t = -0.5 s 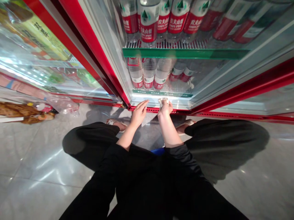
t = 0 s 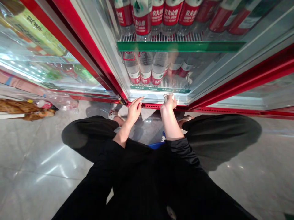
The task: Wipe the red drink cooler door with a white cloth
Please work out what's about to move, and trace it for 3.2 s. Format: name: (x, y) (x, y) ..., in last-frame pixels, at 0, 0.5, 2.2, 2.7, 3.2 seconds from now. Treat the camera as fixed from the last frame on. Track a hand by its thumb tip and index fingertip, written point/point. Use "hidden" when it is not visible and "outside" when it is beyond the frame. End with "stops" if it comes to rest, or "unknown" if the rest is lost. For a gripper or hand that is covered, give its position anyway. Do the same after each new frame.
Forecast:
small white cloth: (168, 97) (172, 98) (192, 99) (197, 99) (188, 100)
left hand: (142, 103)/(145, 98) (148, 103)/(153, 97) (161, 104)/(166, 101) (161, 105)/(167, 103) (172, 106)/(177, 103)
right hand: (170, 94)/(172, 94) (174, 93)/(176, 93) (190, 98)/(194, 97) (193, 100)/(198, 98) (187, 98)/(190, 98)

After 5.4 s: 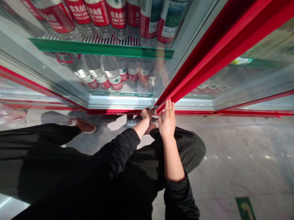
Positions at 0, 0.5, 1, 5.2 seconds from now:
right hand: (161, 113)/(166, 99) (165, 114)/(166, 103) (157, 115)/(155, 106) (143, 113)/(138, 108)

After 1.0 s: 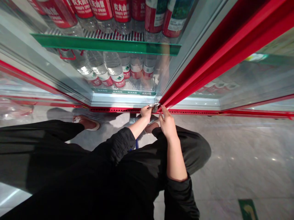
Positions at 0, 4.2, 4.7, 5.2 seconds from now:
small white cloth: (155, 108) hidden (130, 108) (126, 107)
right hand: (159, 114)/(158, 105) (145, 112)/(140, 107) (137, 113)/(131, 107) (136, 114)/(129, 108)

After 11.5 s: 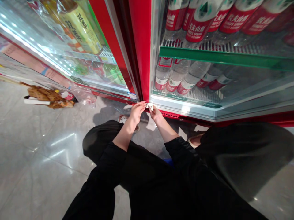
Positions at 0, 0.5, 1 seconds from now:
small white cloth: (150, 106) (152, 108) (155, 110)

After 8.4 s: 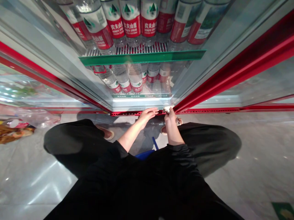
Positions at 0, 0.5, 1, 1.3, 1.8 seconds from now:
small white cloth: (168, 109) (170, 110) (170, 107) (174, 103) (194, 84)
left hand: (156, 113)/(158, 109) (164, 114)/(165, 111) (163, 113)/(164, 110) (163, 108)/(164, 104) (180, 83)/(187, 75)
right hand: (173, 104)/(173, 104) (175, 102)/(174, 102) (175, 102)/(174, 103) (175, 101)/(178, 103) (202, 76)/(204, 80)

